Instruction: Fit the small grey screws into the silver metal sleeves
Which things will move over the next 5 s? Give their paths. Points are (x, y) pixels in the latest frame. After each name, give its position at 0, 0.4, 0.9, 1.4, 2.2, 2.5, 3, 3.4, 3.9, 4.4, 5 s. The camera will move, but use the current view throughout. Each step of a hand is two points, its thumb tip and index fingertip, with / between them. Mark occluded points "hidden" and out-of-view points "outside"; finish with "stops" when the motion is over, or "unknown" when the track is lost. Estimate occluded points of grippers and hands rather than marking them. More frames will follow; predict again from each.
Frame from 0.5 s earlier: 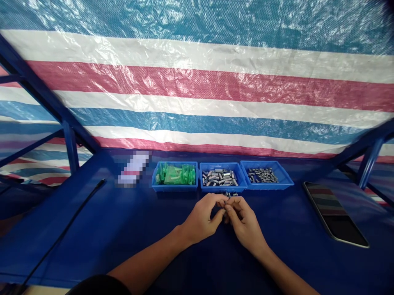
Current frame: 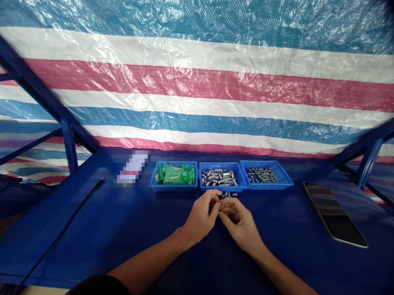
left hand: (217, 204)/(222, 195) (211, 197)/(219, 192) (214, 198)/(220, 195) (221, 207)/(226, 203) (222, 211)/(225, 193) (221, 211)/(228, 198) (220, 205)/(223, 193) (222, 210)/(227, 197) (222, 214)/(230, 208) (219, 210)/(226, 205) (222, 208)/(227, 197)
right hand: (220, 212)/(219, 205) (218, 220)/(215, 212) (212, 217)/(209, 219) (223, 209)/(225, 215) (225, 212)/(223, 216) (227, 207)/(226, 213) (227, 210)/(222, 207) (228, 207)/(225, 212) (261, 177)/(269, 169) (227, 205)/(222, 204) (226, 202)/(226, 205)

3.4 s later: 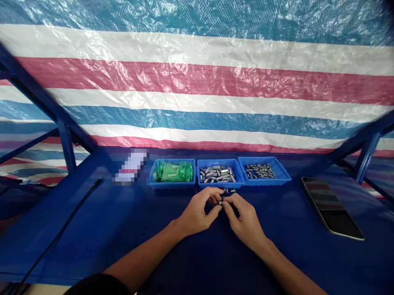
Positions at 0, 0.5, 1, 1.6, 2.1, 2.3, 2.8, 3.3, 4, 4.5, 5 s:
silver metal sleeve: hidden hidden hidden (221, 198) (221, 199) (219, 202) (219, 201) (241, 185) hidden hidden hidden
left hand: (219, 206)/(224, 194) (219, 210)/(227, 204) (217, 207)/(224, 201) (219, 204)/(224, 193) (217, 199)/(219, 186) (218, 206)/(225, 195) (217, 196)/(219, 189) (219, 205)/(227, 201) (215, 202)/(225, 198) (218, 198)/(221, 186) (219, 200)/(223, 191)
right hand: (225, 203)/(222, 208) (258, 173)/(267, 165) (225, 201)/(220, 200) (223, 198)/(223, 201) (223, 201)/(220, 203) (223, 199)/(220, 206) (222, 204)/(218, 202) (245, 188)/(242, 187) (229, 198)/(226, 200) (226, 203)/(222, 203) (224, 203)/(222, 203)

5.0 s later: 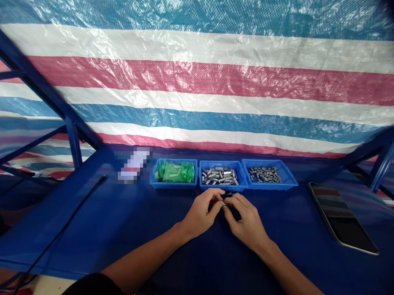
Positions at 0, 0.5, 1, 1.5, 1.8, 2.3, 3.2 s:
silver metal sleeve: (223, 204) (225, 204) (232, 197) (271, 173) hidden hidden hidden
left hand: (221, 203)/(225, 194) (221, 204)/(225, 195) (226, 212)/(230, 198) (229, 213)/(237, 202) (229, 207)/(235, 202) (230, 198)/(235, 198) (227, 202)/(234, 188)
right hand: (226, 207)/(223, 206) (226, 206)/(224, 204) (236, 201)/(234, 202) (266, 175)/(271, 169) (249, 190)/(253, 180) (234, 202)/(232, 194) (235, 197)/(231, 203)

